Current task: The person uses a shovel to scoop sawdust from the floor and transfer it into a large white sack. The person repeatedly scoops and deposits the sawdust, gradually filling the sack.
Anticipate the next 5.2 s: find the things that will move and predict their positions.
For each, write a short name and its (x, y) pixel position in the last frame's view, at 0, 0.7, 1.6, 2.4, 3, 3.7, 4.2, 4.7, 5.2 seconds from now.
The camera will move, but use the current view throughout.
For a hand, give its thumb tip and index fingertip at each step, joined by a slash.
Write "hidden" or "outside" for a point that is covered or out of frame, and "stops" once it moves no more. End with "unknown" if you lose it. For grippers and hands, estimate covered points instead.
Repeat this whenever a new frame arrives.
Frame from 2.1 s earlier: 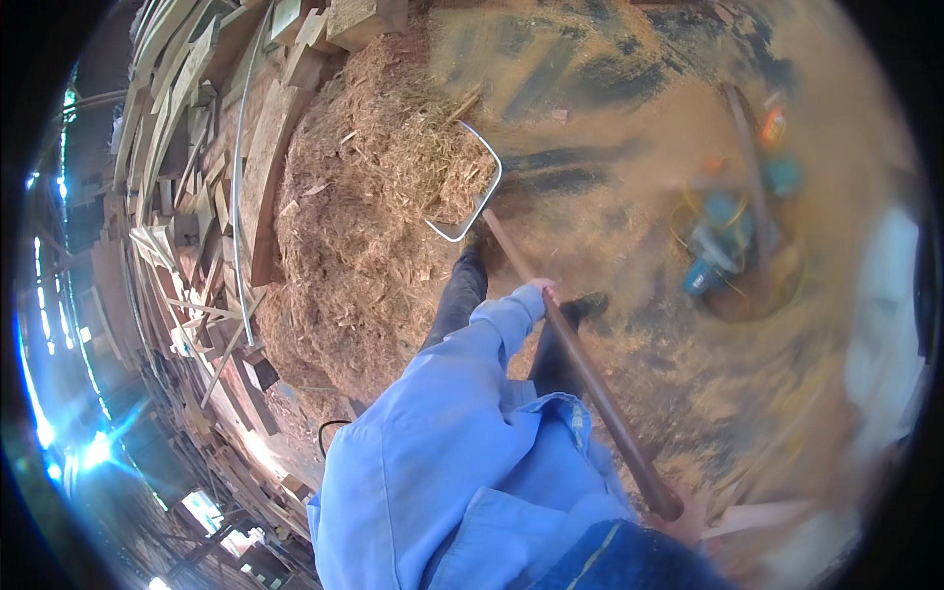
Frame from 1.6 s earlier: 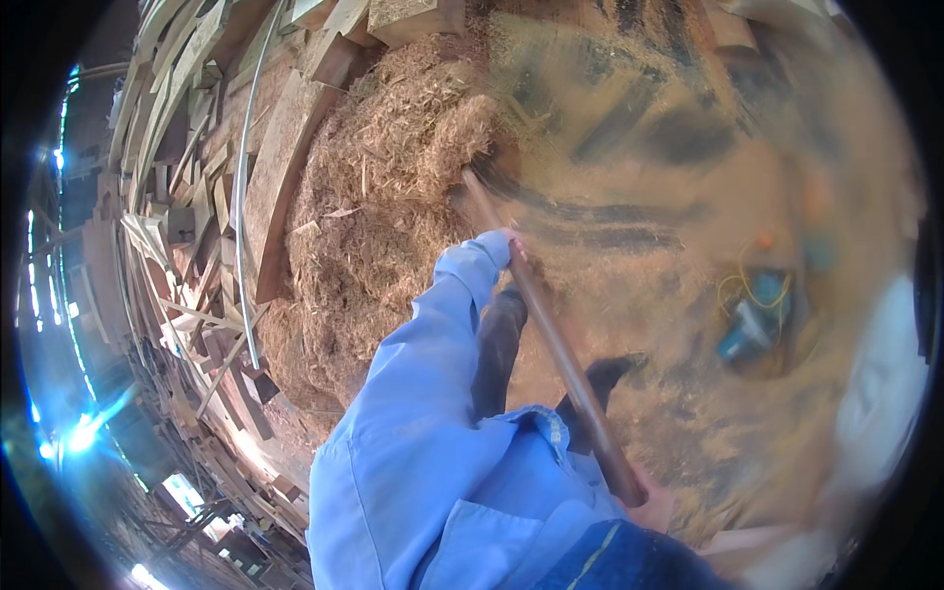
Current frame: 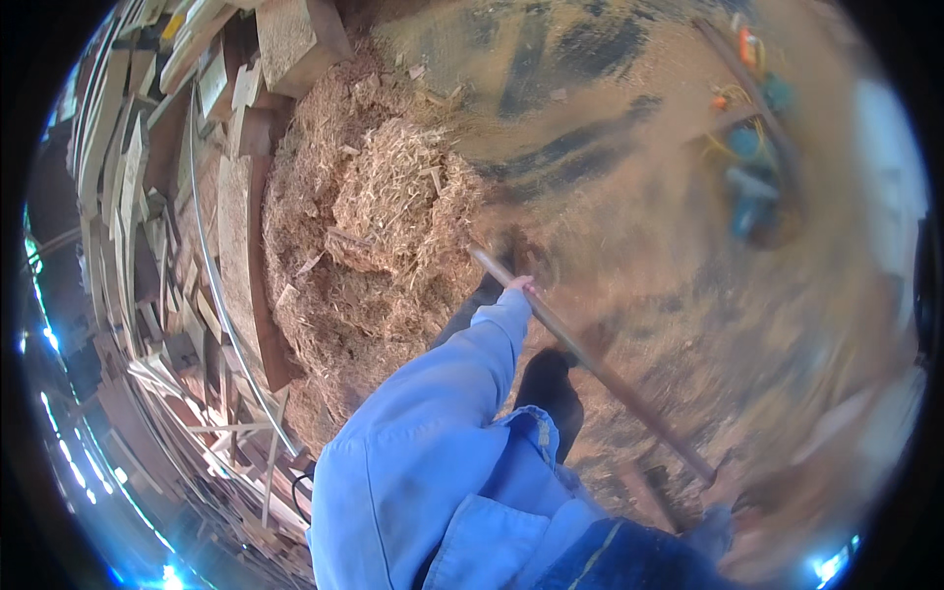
metal shovel with wooden handle: (499, 271) (634, 456) (803, 439) (921, 321) hidden hidden (864, 332) (823, 470) (801, 432)
left hand: (528, 274)/(524, 282) (578, 356)/(574, 355) (764, 368)/(764, 365) (907, 264)/(907, 265) unknown
right hand: (706, 487)/(718, 471) (714, 554)/(723, 549) (812, 532)/(817, 527) (863, 484)/(867, 482) (895, 396)/(895, 395) (867, 423)/(867, 420) (883, 435)/(886, 428) unknown

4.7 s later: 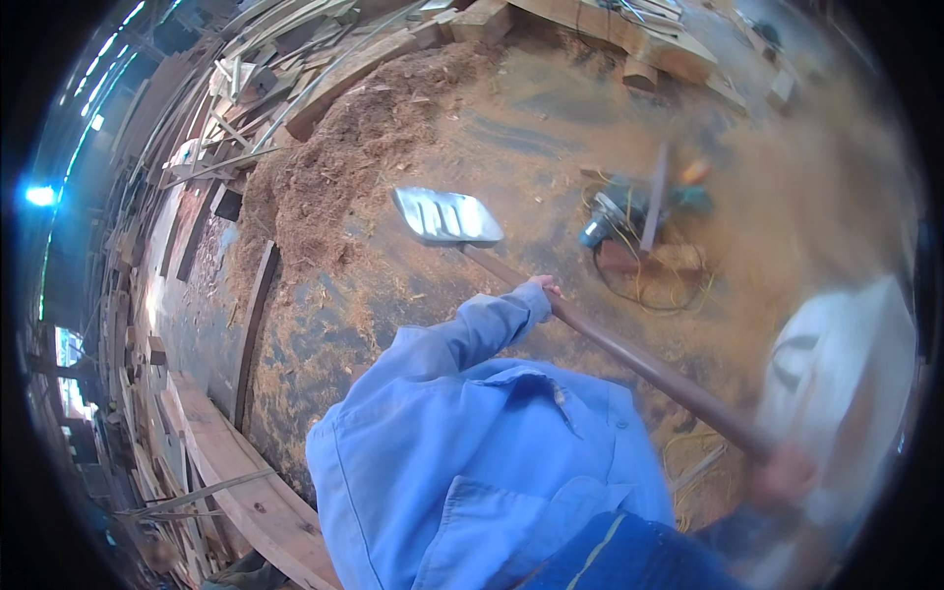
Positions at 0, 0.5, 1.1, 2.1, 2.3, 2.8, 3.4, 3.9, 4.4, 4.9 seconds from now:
metal shovel with wooden handle: (509, 274) (508, 217) (472, 122) (423, 122) (423, 133) (445, 164) (442, 164) (441, 156) (450, 188) (576, 246)
left hand: (548, 277)/(549, 284) (570, 247)/(569, 252) (513, 156)/(511, 159) (439, 127)/(439, 132) (441, 141)/(440, 145) (472, 182)/(472, 186) (446, 160)/(441, 163) (444, 162)/(437, 162) (469, 178)/(465, 177) (586, 231)/(584, 230)
right hand: (782, 448)/(790, 445) (679, 301)/(684, 286) (537, 119)/(541, 129) (469, 169)/(478, 167) (467, 186)/(475, 182) (506, 222)/(513, 217) (514, 247)/(523, 236) (510, 273)/(522, 266) (488, 430)/(509, 428) (601, 514)/(614, 512)

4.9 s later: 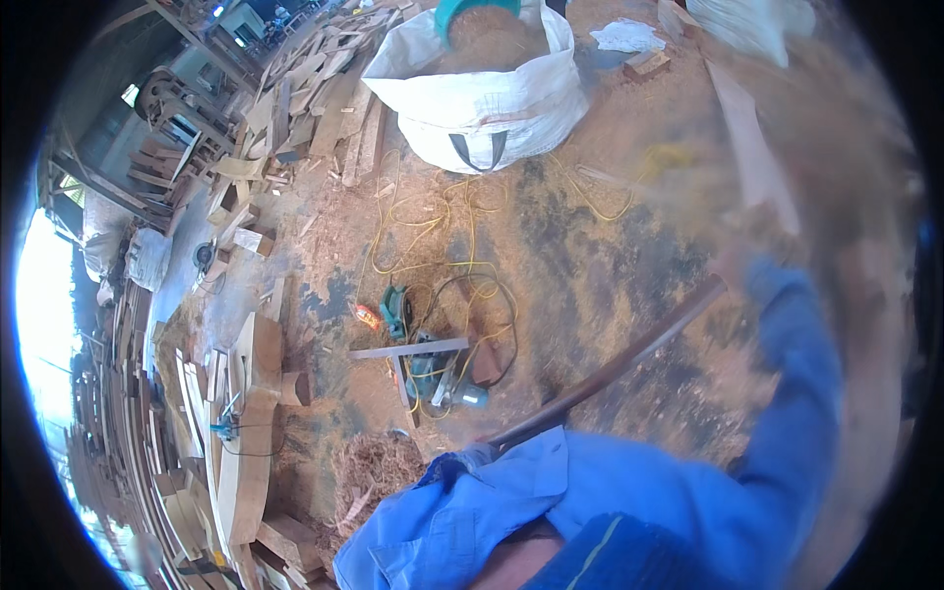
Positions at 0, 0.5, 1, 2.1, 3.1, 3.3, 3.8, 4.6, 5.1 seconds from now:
metal shovel with wooden handle: (524, 429) (522, 285) (500, 126) (449, 88) (589, 420) (607, 461) (567, 514) outside outside
left hand: (494, 418)/(494, 421) (506, 297)/(507, 298) (481, 142)/(480, 141) (478, 77)/(479, 82) (575, 373)/(580, 370) (582, 421)/(587, 415) (550, 483)/(553, 481) outside outside
right hand: (725, 280)/(719, 271) (759, 236)/(755, 221) (726, 194)/(724, 183) (655, 180)/(653, 175) (586, 141)/(576, 138) (558, 173)/(545, 172) (501, 241)/(492, 245) (196, 575)/outside outside

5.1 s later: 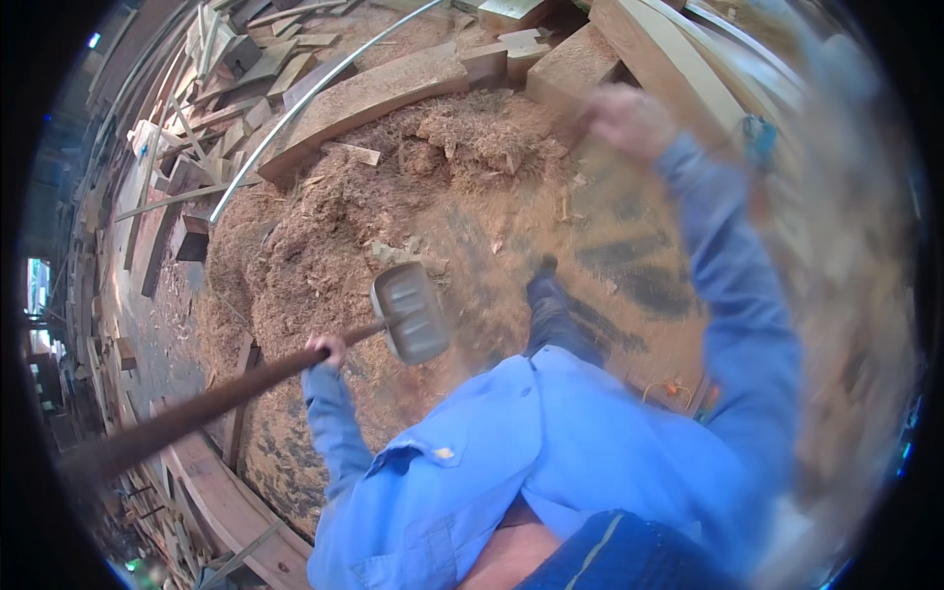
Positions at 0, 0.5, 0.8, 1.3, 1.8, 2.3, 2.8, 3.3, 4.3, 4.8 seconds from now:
metal shovel with wooden handle: (295, 363) (393, 295) (406, 302) (405, 299) (403, 268) (401, 272) (389, 268) (382, 292) (367, 158) (518, 179)
flat square wooden board: hidden hidden hidden (505, 160) (494, 160) (496, 159) (528, 148) (569, 58) (595, 69) (595, 69)
left hand: (311, 334)/(324, 336) (374, 314)/(395, 317) (395, 308)/(408, 328) (389, 302)/(406, 320) (391, 274)/(409, 279) (392, 282)/(409, 284) (373, 278)/(393, 278) (359, 295)/(378, 310) (382, 170)/(384, 169) (509, 209)/(516, 214)
right hand: (594, 124)/(588, 106) (530, 184)/(528, 186) (524, 186)/(522, 189) (510, 176)/(507, 177) (488, 167)/(488, 178) (491, 156)/(491, 165) (531, 142)/(534, 152) (587, 54)/(591, 60) (524, 80)/(522, 80) (643, 48)/(617, 23)

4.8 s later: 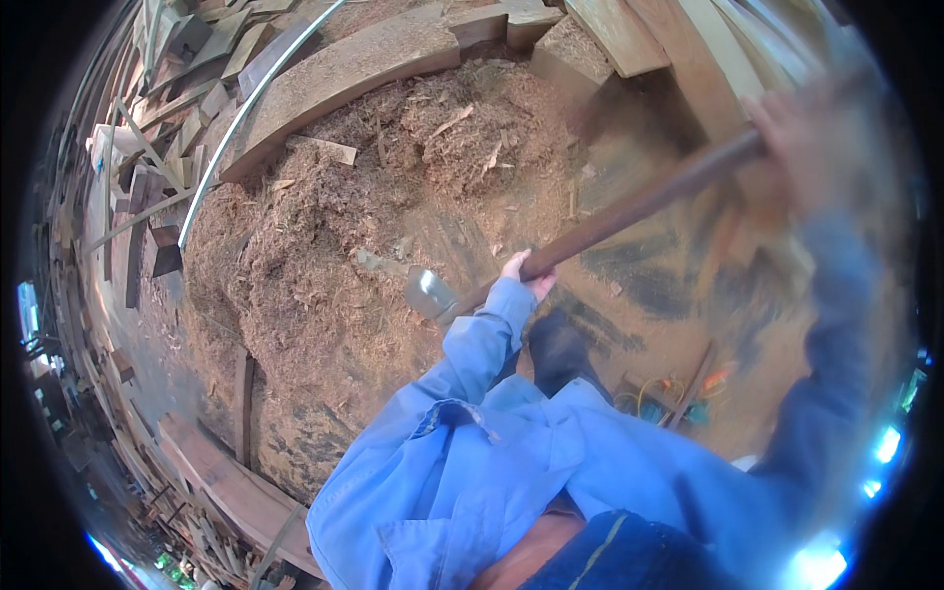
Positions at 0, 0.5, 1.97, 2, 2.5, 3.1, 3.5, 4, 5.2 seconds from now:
metal shovel with wooden handle: (546, 258) (587, 337) (689, 300) (691, 291) (679, 224) (695, 222) (650, 191) (637, 184) (589, 204)
left hand: (521, 252)/(529, 255) (540, 307)/(538, 314) (692, 320)/(689, 323) (694, 307)/(692, 310) (695, 249)/(693, 250) (701, 245)/(700, 246) (642, 223)/(642, 222) (593, 173)/(592, 178) (572, 196)/(568, 199)
right hand: (758, 143)/(739, 98) (844, 358)/(844, 338) (773, 471)/(779, 462) (784, 457)/(788, 449) (834, 372)/(834, 363) (840, 372)/(842, 356) (798, 362)/(800, 347) (756, 303)/(762, 287) (728, 378)/(734, 366)

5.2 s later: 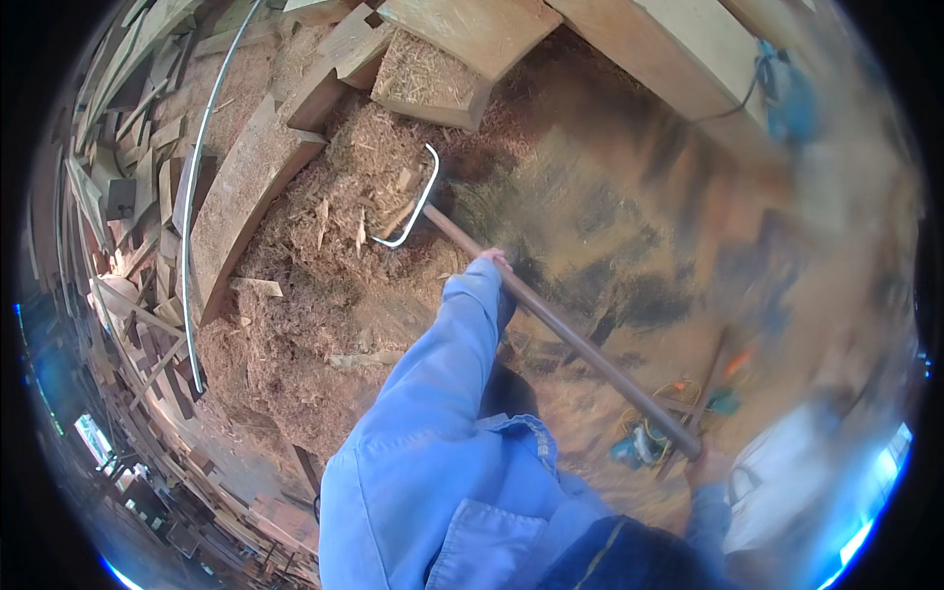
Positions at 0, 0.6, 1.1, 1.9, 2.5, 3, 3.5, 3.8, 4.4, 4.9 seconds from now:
metal shovel with wooden handle: (509, 280) (463, 348) (438, 462) (488, 543) (577, 558) (634, 558) (720, 545) (754, 548) (760, 549) (709, 543)
left hand: (504, 249)/(500, 254) (489, 343)/(482, 350) (437, 384)/(435, 389) (491, 451)/(487, 452) (591, 485)/(587, 486) (651, 503)/(648, 503) (721, 509)/(718, 510) (749, 530)/(746, 531) (750, 551)/(749, 550) (693, 555)/(690, 557)
right hand: (695, 458)/(701, 447) (581, 544)/(593, 537) (505, 589)/(514, 586) outside outside outside outside (635, 589)/outside (656, 578)/(657, 576) outside/(629, 589)

